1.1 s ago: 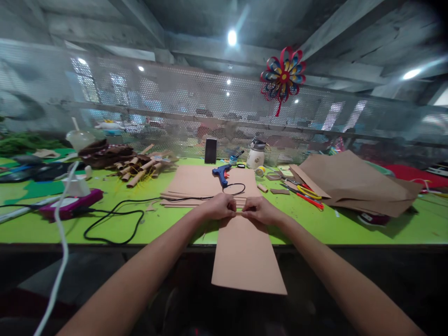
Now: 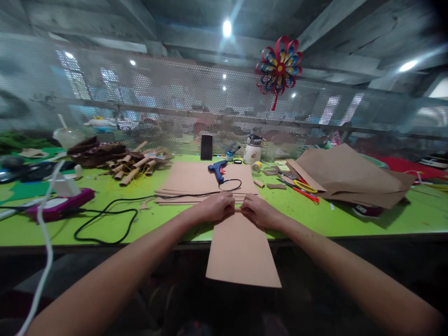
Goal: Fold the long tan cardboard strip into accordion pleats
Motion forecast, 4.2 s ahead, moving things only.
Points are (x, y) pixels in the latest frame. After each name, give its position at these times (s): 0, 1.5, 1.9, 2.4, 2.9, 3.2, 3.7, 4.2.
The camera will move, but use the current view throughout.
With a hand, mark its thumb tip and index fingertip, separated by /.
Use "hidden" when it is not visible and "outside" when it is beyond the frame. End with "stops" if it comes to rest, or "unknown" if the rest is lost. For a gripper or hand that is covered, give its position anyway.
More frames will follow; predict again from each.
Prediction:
left hand: (232, 209)/(231, 212) (227, 210)/(227, 216) (228, 209)/(225, 217) (223, 211)/(223, 218) (227, 213)/(229, 216) (226, 214)/(226, 218) (243, 203)/(226, 207) (237, 206)/(228, 212)
right hand: (243, 211)/(244, 213) (252, 212)/(251, 214) (254, 213)/(254, 211) (256, 213)/(256, 216) (255, 216)/(256, 219) (256, 218)/(257, 220) (257, 216)/(255, 216) (256, 211)/(251, 207)

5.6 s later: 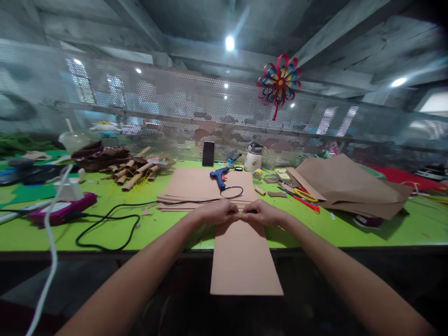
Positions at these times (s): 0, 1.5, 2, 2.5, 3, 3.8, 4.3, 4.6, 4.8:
long tan cardboard strip: (244, 256) (241, 242) (238, 255) (216, 241) (233, 238) (238, 256) stops
left hand: (240, 218)/(231, 221) (229, 206)/(220, 211) (234, 216)/(233, 220) (234, 208)/(242, 211) unknown
right hand: (242, 217)/(246, 222) (254, 208)/(255, 212) (252, 211)/(244, 203) (246, 204)/(238, 198) (248, 196)/(246, 201) (244, 219)/(241, 219) (241, 219)/(240, 220) stops

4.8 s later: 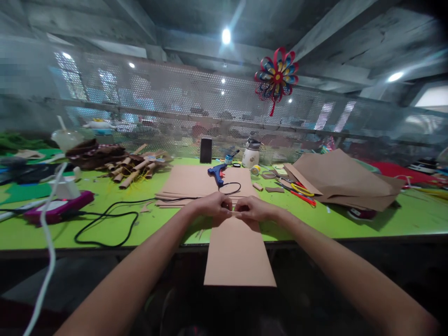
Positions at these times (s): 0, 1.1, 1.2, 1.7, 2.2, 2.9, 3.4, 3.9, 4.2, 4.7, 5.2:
left hand: (229, 214)/(229, 215) (230, 214)/(230, 216) (230, 214)/(230, 214) (228, 214)/(225, 215) (221, 214)/(221, 215) (221, 215)/(221, 219) (223, 217)/(219, 222) (239, 208)/(229, 216) (238, 211)/(230, 218) stops
right hand: (237, 216)/(238, 217) (244, 215)/(244, 216) (244, 215)/(244, 217) (246, 217)/(246, 218) (250, 217)/(251, 219) (255, 219)/(254, 221) (254, 223)/(255, 224) (257, 219)/(256, 222) (257, 219)/(255, 221) (241, 208)/(247, 218) (238, 213)/(243, 219)

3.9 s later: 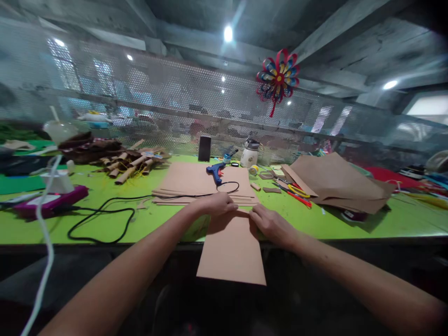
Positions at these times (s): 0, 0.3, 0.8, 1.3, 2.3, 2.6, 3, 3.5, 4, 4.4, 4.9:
long tan cardboard strip: (231, 247) (231, 250) (229, 252) (229, 253) (228, 244) (228, 245) (228, 238) (227, 236) (228, 242) (229, 240) (231, 237)
left hand: (237, 207)/(227, 215) (236, 211)/(228, 217) (236, 211)/(228, 217) (236, 212)/(227, 217) (232, 208)/(228, 214) (232, 209)/(230, 214) (233, 205)/(227, 211) (234, 202)/(226, 209) (236, 207)/(230, 213) (233, 208)/(225, 212) (226, 207)/(214, 212)
right hand: (254, 219)/(253, 222) (255, 218)/(252, 221) (239, 208)/(244, 218) (236, 212)/(241, 218) (241, 205)/(240, 211) (238, 208)/(240, 216) (242, 204)/(247, 210) (244, 199)/(247, 205) (235, 209)/(233, 212) (236, 208)/(239, 213) (242, 208)/(242, 213)

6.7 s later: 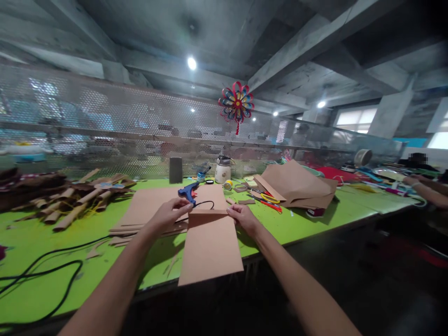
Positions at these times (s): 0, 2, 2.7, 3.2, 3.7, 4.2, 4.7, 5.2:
long tan cardboard strip: (211, 245) (206, 275) (208, 281) (210, 279) (212, 280) (213, 275) (213, 278) (214, 279)
right hand: (226, 211)/(231, 218) (214, 235)/(218, 234) (216, 242)/(215, 241) (214, 241)/(214, 240) (210, 241)/(215, 241) (216, 240)/(217, 243) (222, 238)/(219, 243) (231, 242)/(219, 245)

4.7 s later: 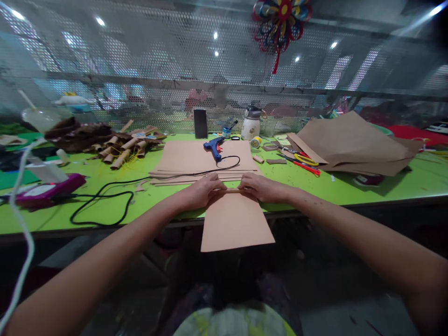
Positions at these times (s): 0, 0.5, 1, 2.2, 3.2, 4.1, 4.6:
left hand: (223, 191)/(226, 194) (224, 196)/(229, 196) (220, 196)/(231, 194) (241, 185)/(228, 193) (241, 193)/(234, 197) (227, 195)/(221, 197) (226, 188)/(221, 193)
right hand: (245, 190)/(242, 194) (254, 194)/(241, 195) (248, 195)/(238, 192) (242, 192)/(242, 196) (241, 191)/(245, 197) (241, 190)/(244, 196) (247, 187)/(248, 193)

